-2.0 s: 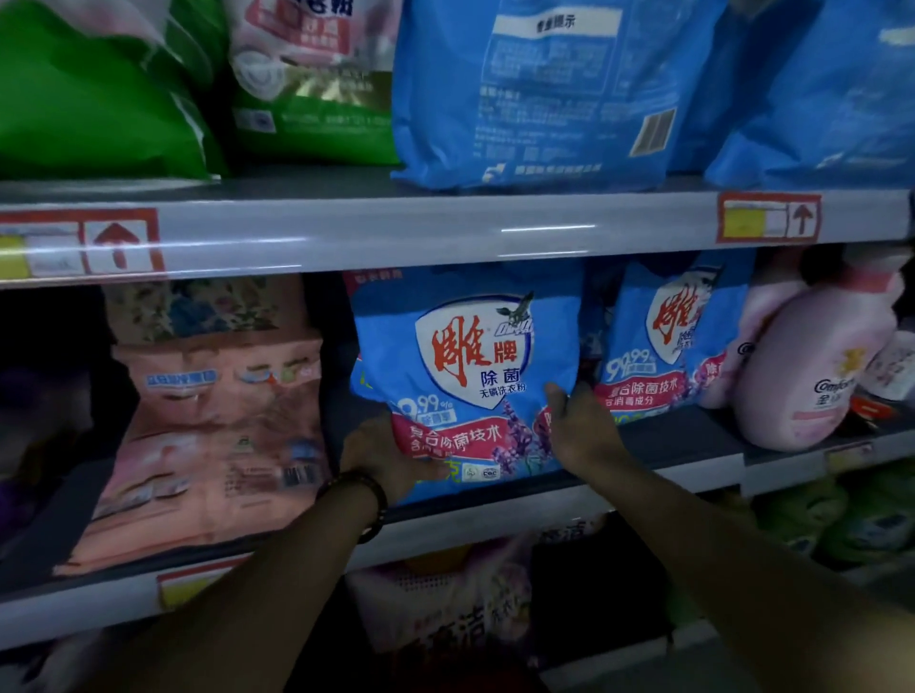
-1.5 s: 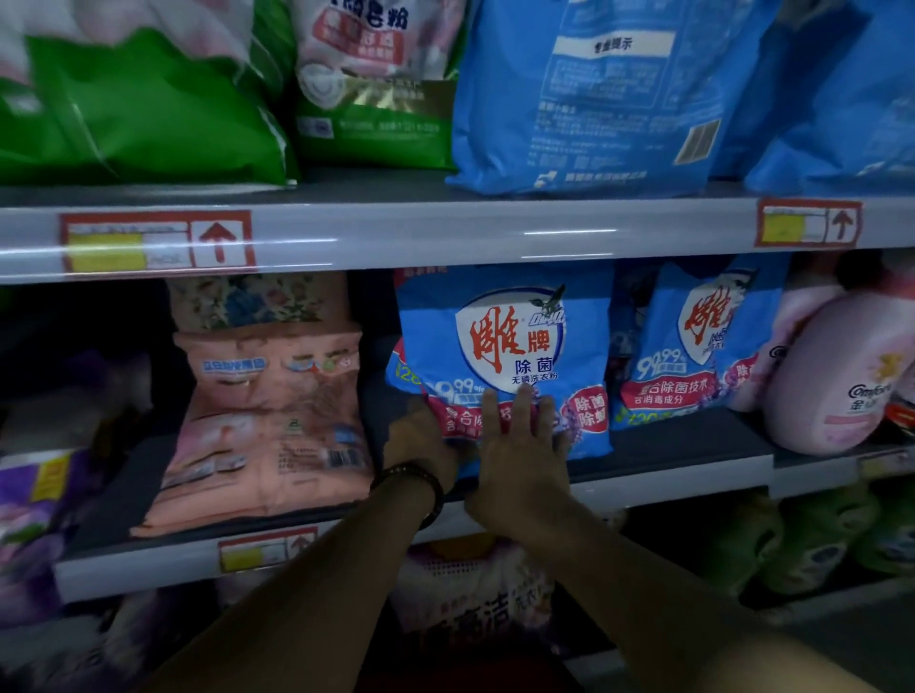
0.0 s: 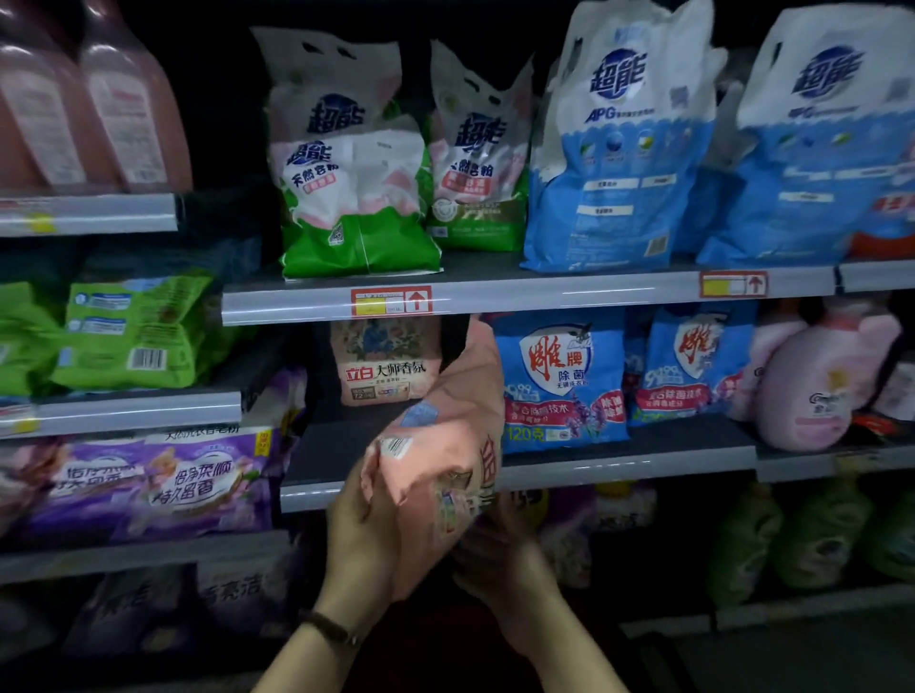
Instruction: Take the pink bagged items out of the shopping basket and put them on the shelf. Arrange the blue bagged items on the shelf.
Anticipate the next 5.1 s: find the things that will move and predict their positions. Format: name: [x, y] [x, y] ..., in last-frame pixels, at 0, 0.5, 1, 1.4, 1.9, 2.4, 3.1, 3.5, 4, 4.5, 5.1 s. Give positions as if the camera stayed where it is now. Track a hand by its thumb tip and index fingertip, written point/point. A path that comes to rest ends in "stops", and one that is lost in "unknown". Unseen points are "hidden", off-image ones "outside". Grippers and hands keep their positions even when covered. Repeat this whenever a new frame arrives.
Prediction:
pink floral detergent bag: [436, 457] [480, 510] [459, 485] [443, 456] [395, 423] [385, 372] [387, 370] [378, 354] stops
blue and white spouted pouch: [622, 143] [622, 143] [622, 143] [622, 143] [622, 143] [622, 143] [622, 143] [622, 143] [622, 143] [622, 143] [581, 190]
left hand: [385, 462]/[401, 438] [339, 598]/[338, 521] [414, 515]/[407, 518] [415, 521]/[405, 504] [366, 499]/[376, 449] [362, 418]/[350, 391] [351, 405]/[332, 393] [406, 421]/[417, 418] [510, 323]/[513, 315] [651, 231]/[671, 186] [603, 269]/[619, 223]
right hand: [503, 489]/[463, 508] [541, 526]/[527, 489] [516, 490]/[536, 454] [495, 482]/[497, 472] [448, 481]/[450, 444] [420, 410]/[428, 385] [433, 397]/[436, 391] [437, 376]/[438, 387] [529, 311]/[536, 310] [667, 222]/[677, 187] [650, 230]/[652, 186]

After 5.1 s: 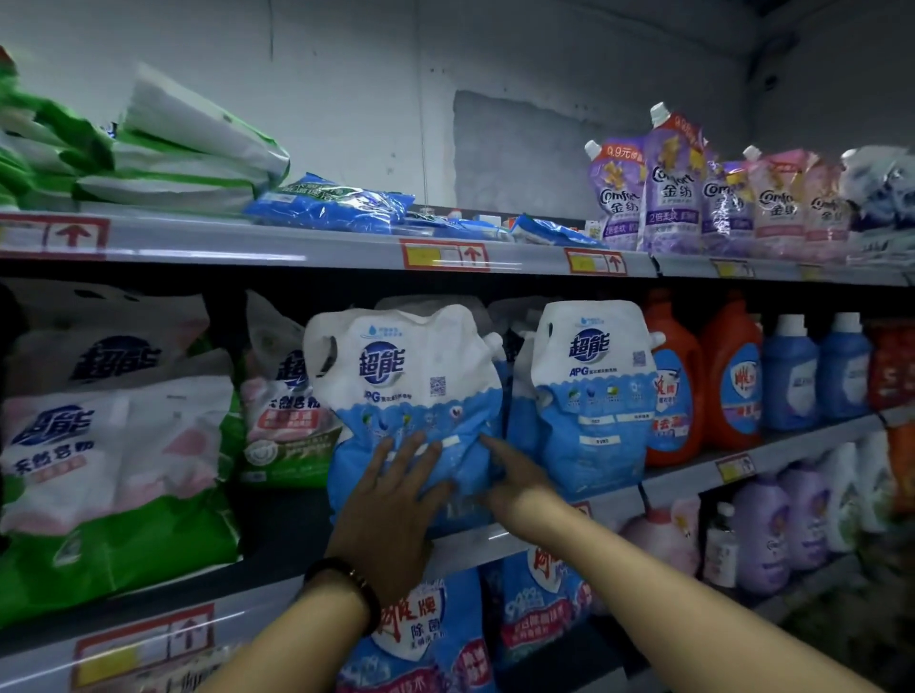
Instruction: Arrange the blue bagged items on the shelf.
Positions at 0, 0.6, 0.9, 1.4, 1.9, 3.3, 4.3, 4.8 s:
blue and white spouted pouch: [595, 397] [592, 397] [589, 399] [624, 378] [661, 418] [578, 392] stops
blue and white spouted pouch: [415, 421] [388, 423] [386, 423] [384, 422] [383, 421] [383, 421] [383, 421] [324, 422]
left hand: [432, 546]/[445, 485] [437, 479]/[465, 437] [436, 485]/[467, 433] [443, 474]/[466, 425] [553, 435]/[571, 489] [580, 439]/[541, 393] [533, 485]/[526, 447] [436, 488]/[443, 459]
right hand: [475, 494]/[472, 443] [533, 408]/[592, 394] [534, 394]/[573, 403] [619, 338]/[625, 373] [710, 318]/[677, 337] [609, 438]/[615, 391] [554, 451]/[584, 400] [560, 452]/[587, 416]

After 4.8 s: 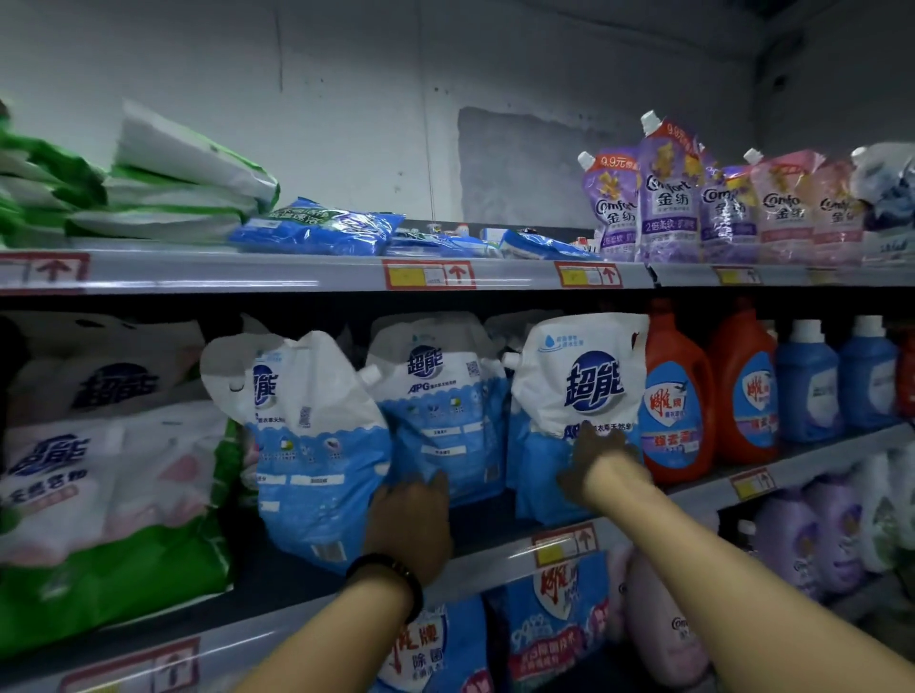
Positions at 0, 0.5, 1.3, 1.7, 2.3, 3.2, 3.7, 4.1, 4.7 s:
blue and white spouted pouch: [315, 446] [277, 447] [292, 458] [286, 459] [293, 457] stops
blue and white spouted pouch: [443, 421] [430, 421] [431, 424] [431, 442] [422, 439] [402, 429] [419, 426] [423, 426] [430, 423]
left hand: [428, 512]/[436, 482] [366, 490]/[375, 483] [352, 496]/[357, 442] [377, 492]/[362, 436] [404, 530]/[397, 437] [413, 541]/[409, 451] [442, 484]/[434, 446] [432, 486]/[392, 439] [430, 476]/[376, 437]
right hand: [559, 472]/[587, 433] [414, 479]/[437, 459] [425, 435]/[423, 444] [476, 430]/[464, 429] [418, 483]/[449, 451] [400, 510]/[423, 438] [435, 505]/[443, 430] [438, 488]/[450, 440] [443, 515]/[459, 433]

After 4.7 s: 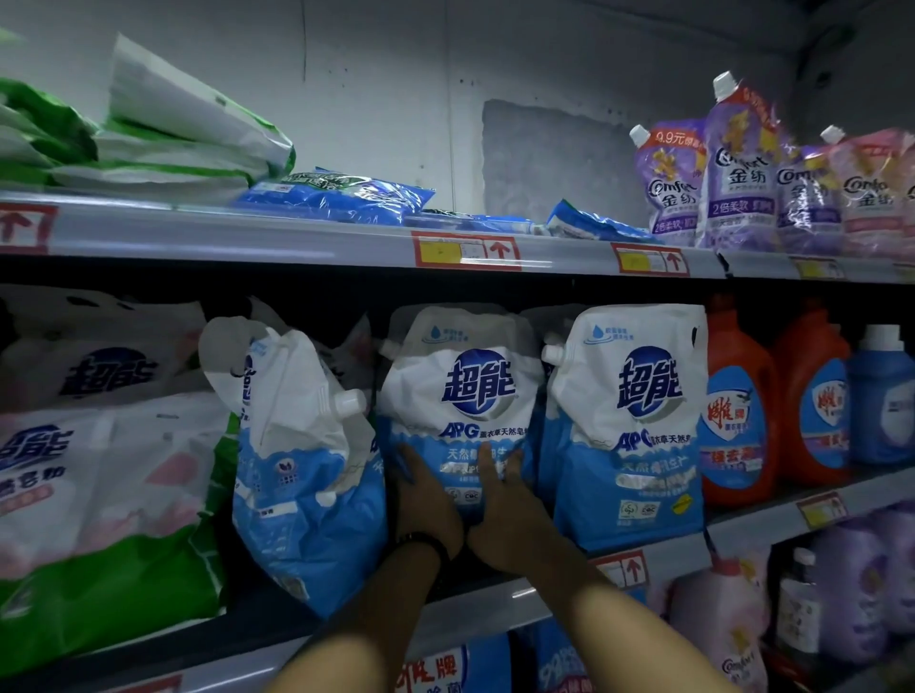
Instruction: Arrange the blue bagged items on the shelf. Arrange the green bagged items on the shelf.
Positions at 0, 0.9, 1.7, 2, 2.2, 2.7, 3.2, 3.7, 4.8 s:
blue and white spouted pouch: [305, 464] [297, 460] [277, 533] [290, 493] [333, 497] [427, 426] [443, 449] [469, 440] [486, 440]
blue and white spouted pouch: [460, 429] [357, 466] stops
green and white soap powder bag: [107, 522] [107, 522] [107, 522] [107, 522] [107, 522] [107, 522] [107, 522] [107, 522] [115, 505]
left hand: [453, 487]/[394, 440] [334, 582]/[273, 497] [294, 615]/[206, 510] [248, 621]/[202, 541] [260, 629]/[252, 546] [365, 427]/[370, 425] [405, 435]/[406, 435] [474, 567]/[430, 485] [87, 619]/[61, 527]
right hand: [468, 532]/[487, 440] [322, 410]/[326, 424] [129, 369]/[179, 459] [340, 520]/[413, 457] [408, 600]/[429, 502] [470, 524]/[499, 438] [465, 513]/[531, 398] [496, 525]/[507, 419] [161, 619]/[214, 565]

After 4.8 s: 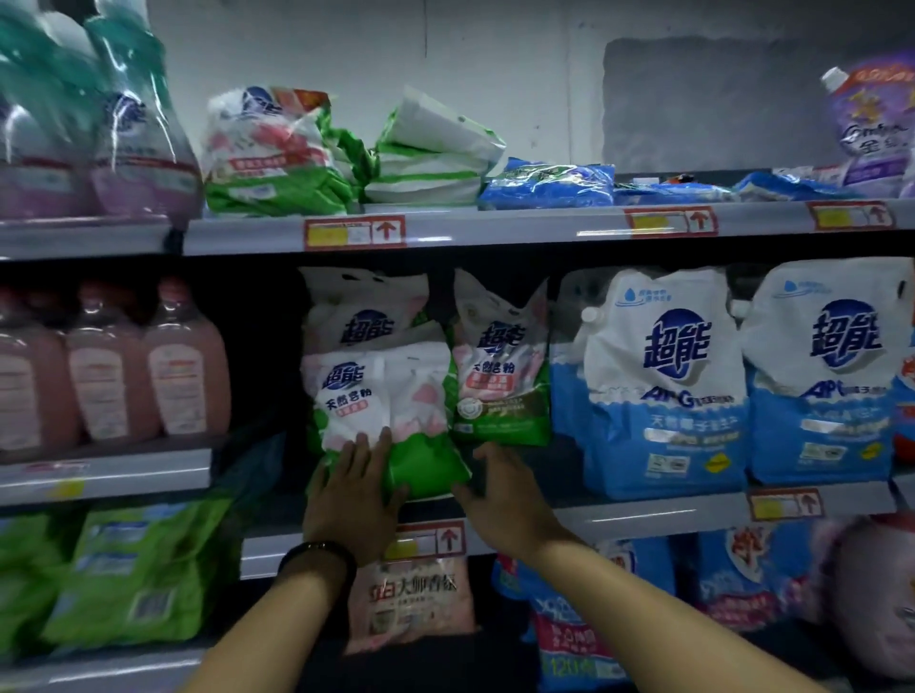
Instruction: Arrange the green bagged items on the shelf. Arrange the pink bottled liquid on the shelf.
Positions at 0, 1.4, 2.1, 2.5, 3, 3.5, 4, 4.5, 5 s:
green and white soap powder bag: [386, 417] [376, 383] [429, 529] [429, 497] [401, 442] [375, 379] stops
left hand: [407, 478]/[382, 423] [463, 358]/[476, 415] [368, 546]/[388, 517] [351, 544]/[329, 533] [371, 506]/[340, 456] [350, 429]/[330, 401] [349, 436]/[313, 413] [183, 449]/[148, 421] [201, 469]/[121, 429]
right hand: [454, 482]/[472, 456] [451, 495]/[446, 470] [573, 563]/[552, 548] [510, 590]/[498, 523] [464, 432]/[463, 436] [416, 394]/[424, 379] [419, 411]/[437, 410] [292, 444]/[303, 437] [178, 398]/[210, 365]

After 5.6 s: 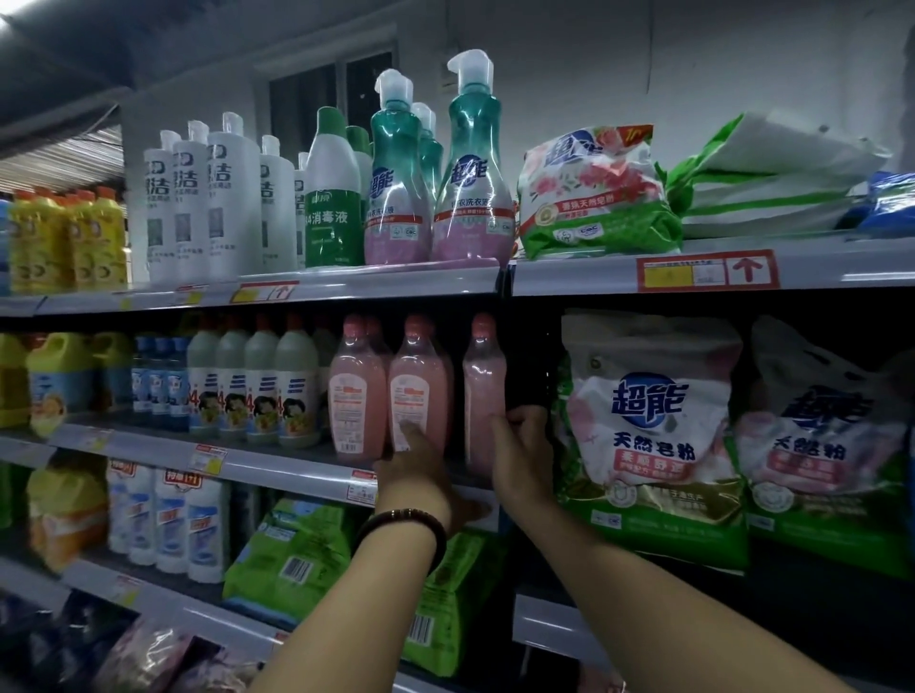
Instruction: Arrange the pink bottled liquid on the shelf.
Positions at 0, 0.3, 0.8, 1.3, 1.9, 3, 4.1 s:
left hand: [488, 502]/[402, 415] [484, 505]/[403, 405] [458, 491]/[410, 401] [396, 391]/[433, 325] [434, 361]/[417, 337] [406, 372]/[436, 354] [376, 394]/[363, 365]
right hand: [494, 419]/[510, 424] [431, 415]/[488, 414] [459, 398]/[502, 422] [463, 407]/[501, 432] [460, 410]/[496, 433] [464, 409]/[501, 430] [466, 408]/[504, 430]

